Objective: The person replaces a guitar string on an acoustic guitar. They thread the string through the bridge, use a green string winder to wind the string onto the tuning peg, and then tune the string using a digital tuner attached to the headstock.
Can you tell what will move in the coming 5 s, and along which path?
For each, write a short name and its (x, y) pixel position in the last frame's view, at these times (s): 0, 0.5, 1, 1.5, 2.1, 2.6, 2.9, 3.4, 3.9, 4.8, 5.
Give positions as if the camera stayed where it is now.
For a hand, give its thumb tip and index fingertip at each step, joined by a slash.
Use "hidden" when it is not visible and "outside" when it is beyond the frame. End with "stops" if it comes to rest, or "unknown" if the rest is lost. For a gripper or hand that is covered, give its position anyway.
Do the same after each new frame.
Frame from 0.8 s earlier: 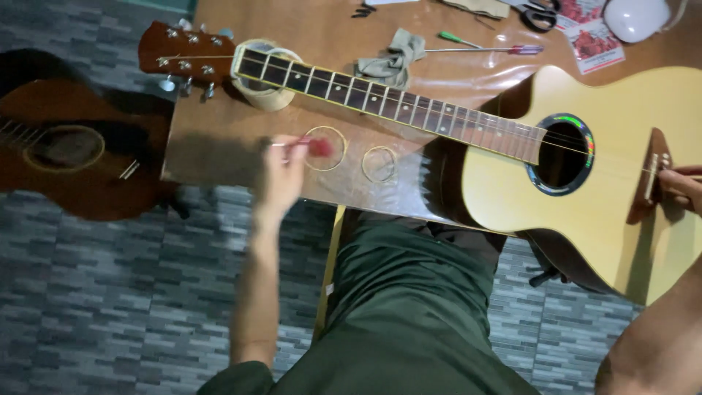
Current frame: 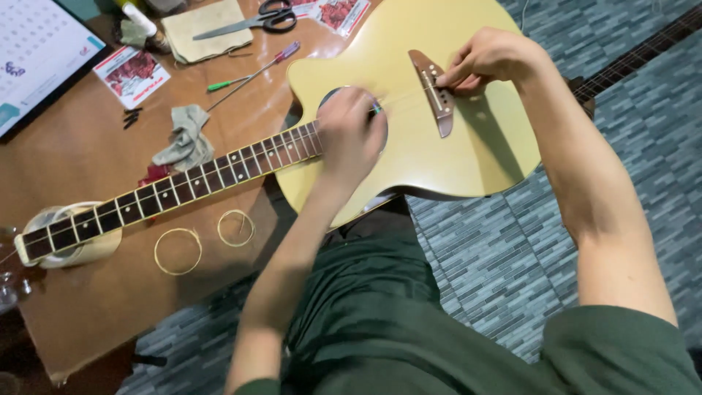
yellow acoustic guitar: (353, 123) (353, 123) (358, 123) (344, 127) (327, 139) (332, 131) (338, 136) stops
small coiled guitar string: (235, 228) (235, 228) (235, 228) (235, 228) (235, 228) (235, 228) (235, 228) (236, 259) (271, 303) (291, 273) (286, 280)
large coiled guitar string: (178, 251) (178, 251) (178, 251) (178, 251) (178, 251) (178, 251) (178, 251) (178, 251) (178, 251) (164, 261) (174, 245)
roll of masking tape: (72, 235) (72, 235) (72, 235) (72, 235) (72, 235) (69, 244) (80, 248) stops
left hand: (382, 108)/(378, 95) (468, 32)/(465, 24) (453, 38)/(448, 21) (230, 212)/(226, 207) (91, 252)/(69, 262) (109, 240)/(37, 273) (121, 284)/(104, 284) (199, 266)/(201, 268) (214, 336)/(240, 319) (148, 288)/(151, 282) (190, 252)/(191, 252)
right hand: (439, 84)/(446, 83) (461, 76)/(459, 78) (452, 74)/(446, 75) (358, 101)/(365, 74) (242, 202)/(211, 167) (233, 197)/(210, 162) (241, 224)/(231, 217) (223, 257)/(218, 255) (258, 320)/(257, 311) (284, 274)/(279, 272) (282, 281)/(274, 275)

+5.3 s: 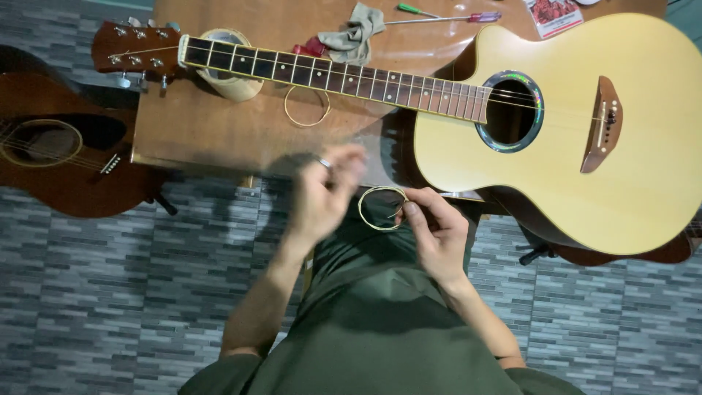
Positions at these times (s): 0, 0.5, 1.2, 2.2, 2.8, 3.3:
small coiled guitar string: (383, 208) (361, 241) (348, 137) (361, 93) stops
left hand: (362, 168)/(364, 161) (372, 209)/(367, 232) (312, 166)/(311, 162) (318, 127)/(283, 103) (301, 62)/(292, 46) (366, 67)/(360, 56)
right hand: (406, 203)/(400, 193) (373, 234)/(365, 234) (362, 137)/(363, 140) (473, 139)/(512, 99) (529, 124)/(576, 101) (526, 122)/(572, 92)

